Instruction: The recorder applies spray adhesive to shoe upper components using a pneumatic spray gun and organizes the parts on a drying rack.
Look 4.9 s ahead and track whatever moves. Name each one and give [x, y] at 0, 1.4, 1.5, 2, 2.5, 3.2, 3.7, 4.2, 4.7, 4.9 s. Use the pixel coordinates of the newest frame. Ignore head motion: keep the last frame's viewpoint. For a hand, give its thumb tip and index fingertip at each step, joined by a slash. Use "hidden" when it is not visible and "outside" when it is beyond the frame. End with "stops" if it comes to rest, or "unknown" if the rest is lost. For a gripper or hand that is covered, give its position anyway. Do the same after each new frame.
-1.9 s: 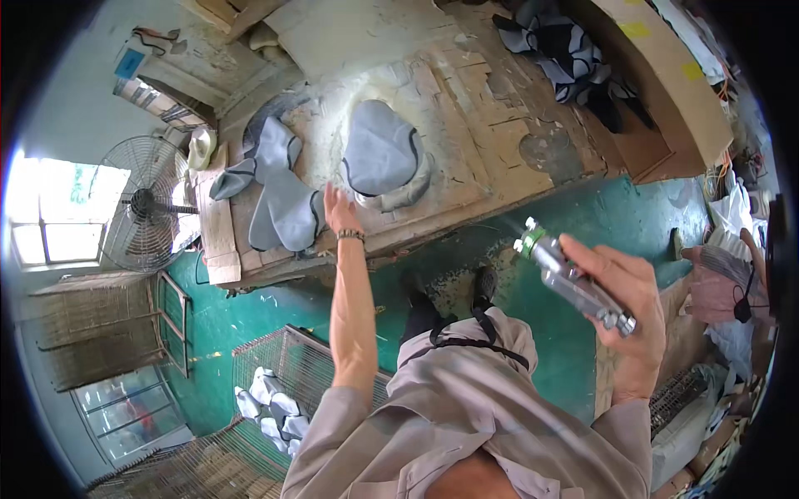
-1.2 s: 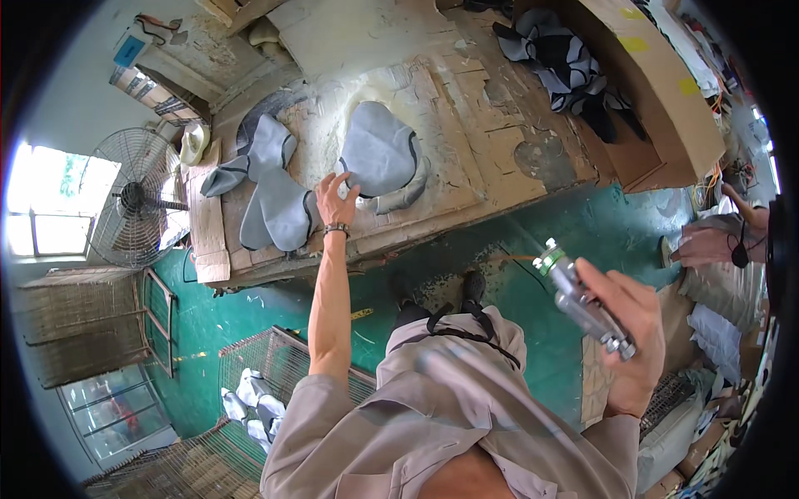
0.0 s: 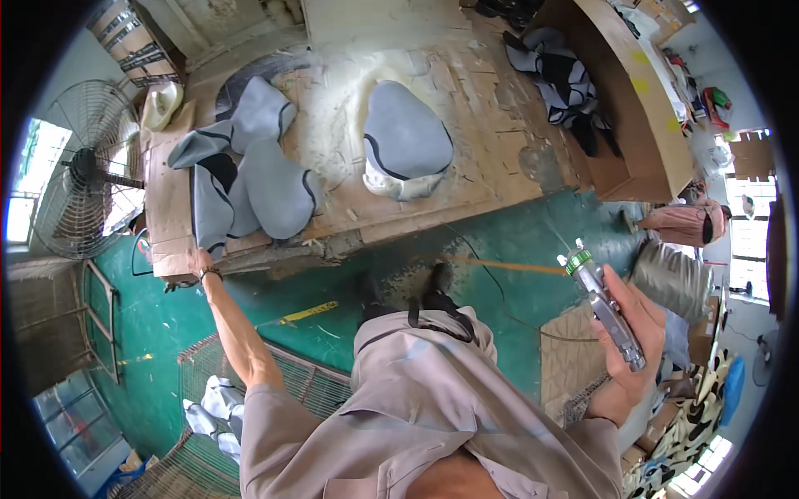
metal spray gun with green collar: [602, 306] [584, 362] [601, 341] [643, 294] [650, 271] [654, 278] [650, 277] [616, 267] [544, 264] [486, 267]
gray fabric shoe upper: [407, 130] [407, 130] [407, 130] [421, 134] [449, 132] [449, 132] [432, 132] [333, 123] [173, 218] [184, 219]
left hand: [198, 249]/[187, 247] [367, 221]/[360, 206] [381, 185]/[371, 169] [370, 171]/[362, 153] [343, 196]/[324, 186] [384, 176]/[372, 157] [386, 163]/[384, 159] [273, 123]/[268, 116] [155, 244]/[142, 235] [183, 241]/[162, 234]
right hand: [598, 328]/[606, 272] [589, 383]/[588, 331] [602, 358]/[604, 314] [645, 311]/[646, 267] [644, 292]/[647, 243] [648, 289]/[650, 254] [648, 290]/[649, 253] [614, 279]/[613, 243] [542, 280]/[535, 231] [484, 284]/[470, 240]

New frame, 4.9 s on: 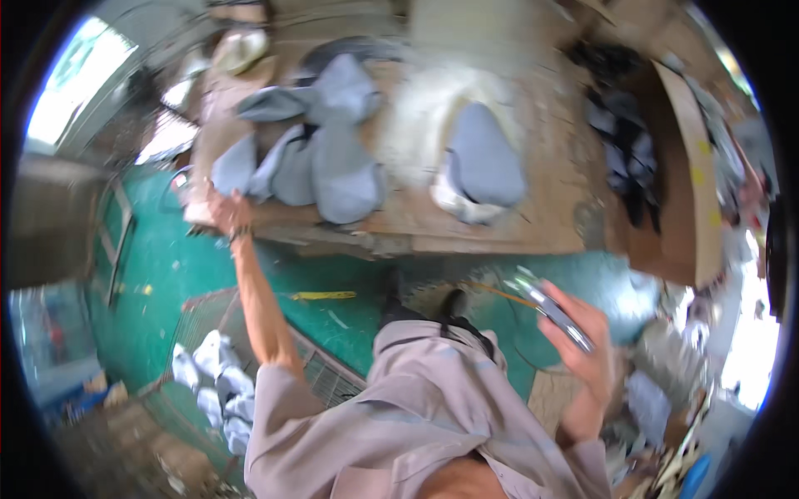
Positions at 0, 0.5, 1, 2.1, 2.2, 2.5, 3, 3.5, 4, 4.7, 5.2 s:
metal spray gun with green collar: [553, 312] [546, 319] hidden [512, 449] [513, 449] [536, 445] [623, 387] [654, 340] [652, 358] [633, 353] [612, 352]
left hand: [229, 190]/[208, 176] [555, 331]/[572, 312] [594, 357]/[610, 341] [355, 339]/[355, 339] [355, 339]/[354, 338] [359, 334]/[357, 332] [386, 326]/[382, 323] [392, 327]/[387, 322] [451, 195]/[450, 176] [467, 198]/[464, 188] [482, 179]/[480, 178]
right hand: [545, 326]/[548, 285] [532, 322]/[530, 283] [565, 337]/[578, 302] [517, 454]/[528, 424] [517, 455]/[528, 426] [543, 453]/[556, 421] [619, 397]/[636, 367] [649, 354]/[662, 322] [649, 379]/[659, 336] [626, 364]/[636, 332] [608, 363]/[619, 333]

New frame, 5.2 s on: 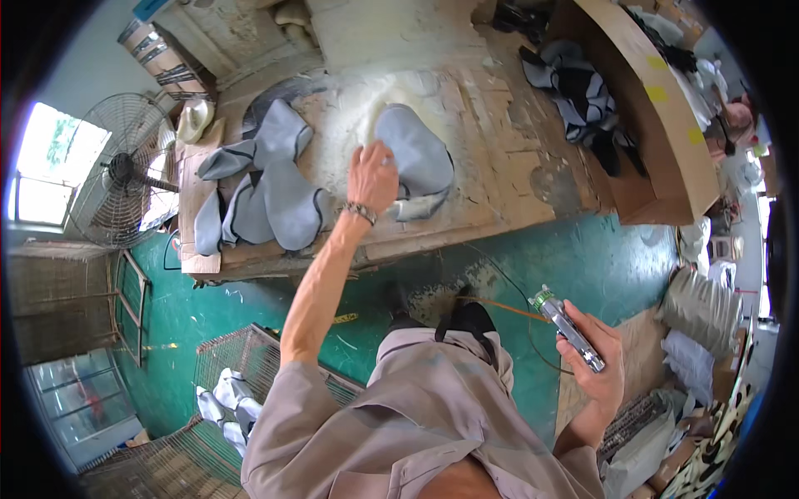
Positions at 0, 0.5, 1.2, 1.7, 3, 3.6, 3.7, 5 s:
metal spray gun with green collar: [568, 329] [624, 321] [612, 351] [430, 410] [627, 314] [611, 240] [615, 253] [642, 327]
gray fabric shoe upper: [415, 150] [544, 136] [536, 171] stops
gray fabric shoe upper: hidden [414, 153] [414, 153] [414, 153] [414, 153] [414, 153] [414, 153] [517, 115]
left hand: [400, 174]/[398, 174] [534, 142]/[531, 137] [413, 308]/[410, 302] [358, 342]/[360, 341] [385, 326]/[383, 322] [394, 253]/[389, 245] [387, 231]/[382, 220] [506, 104]/[508, 94]
right hand: [565, 344]/[572, 304] [617, 333]/[627, 300] [611, 371]/[619, 311] [449, 426]/[431, 375] [631, 331]/[631, 283] [622, 267]/[608, 211] [627, 274]/[617, 214] [634, 340]/[650, 304]

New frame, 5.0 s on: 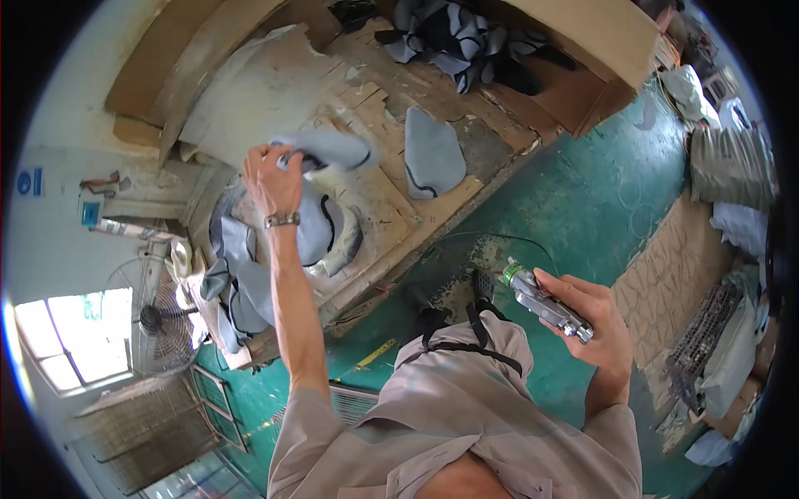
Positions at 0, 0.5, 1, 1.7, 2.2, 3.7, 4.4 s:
metal spray gun with green collar: [547, 302] [541, 330] [360, 409] [267, 450] [365, 447] [460, 316] [543, 295]
gray fabric shoe upper: [325, 150] [465, 127] stops
gray fabric shoe upper: [315, 225] [315, 225] [315, 225] [315, 225] [303, 221] [305, 218] [349, 122]
left hand: [297, 160]/[289, 154] [468, 188]/[454, 170] [387, 366]/[389, 369] [370, 336]/[371, 332] [302, 263]/[291, 258] [307, 262]/[295, 255] [336, 146]/[328, 140]
right hand: [549, 318]/[539, 270] [544, 350]/[536, 295] [381, 429]/[339, 381] [282, 461]/[247, 431] [379, 455]/[345, 422] [483, 329]/[431, 273] [559, 320]/[535, 254]

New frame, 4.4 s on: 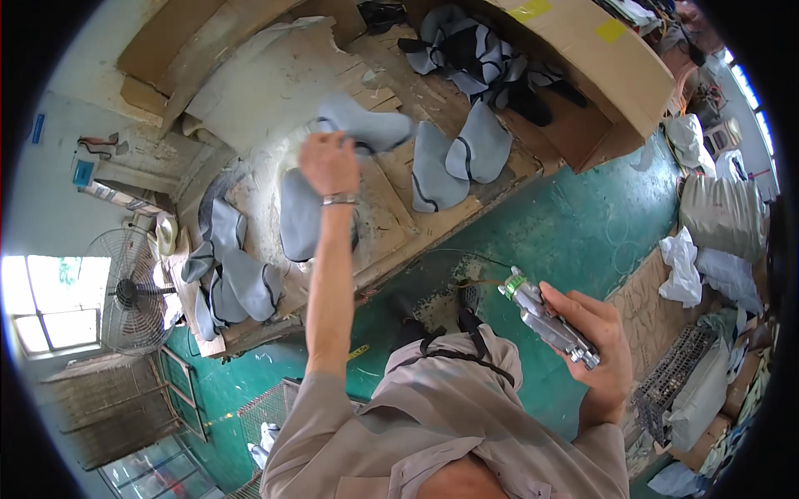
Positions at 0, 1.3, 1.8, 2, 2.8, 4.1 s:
metal spray gun with green collar: [548, 319] [246, 428] [297, 454] [372, 425] [422, 309] [437, 322]
gray fabric shoe upper: [366, 125] [423, 135] stops
left hand: [350, 146]/[343, 138] [349, 350]/[352, 347] [339, 325]/[336, 319] [298, 271]/[289, 263] [277, 263]/[265, 253] [301, 254]/[289, 244]
right hand: [559, 344]/[546, 282] [261, 439]/[224, 403] [315, 472]/[279, 431] [387, 438]/[354, 400] [452, 333]/[403, 275] [451, 351]/[426, 279]

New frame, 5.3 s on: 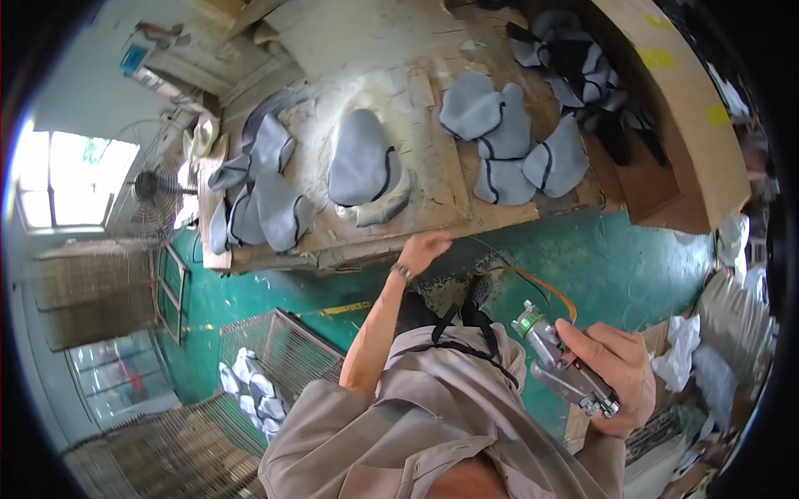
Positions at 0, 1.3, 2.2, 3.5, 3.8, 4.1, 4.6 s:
metal spray gun with green collar: [563, 362] [218, 389] [419, 413] [456, 341] [460, 345] [498, 362] [545, 370]
left hand: [444, 245]/[444, 237] [355, 321]/[356, 317] [360, 315]/[362, 311] [335, 249]/[330, 241] [322, 220]/[311, 211] [338, 208]/[327, 196] [326, 188]/[319, 185]
right hand: [569, 379]/[574, 314] [228, 397]/[204, 358] [417, 434]/[427, 382] [467, 359]/[440, 291] [447, 374]/[468, 292] [500, 398]/[514, 306] [537, 399]/[547, 335]

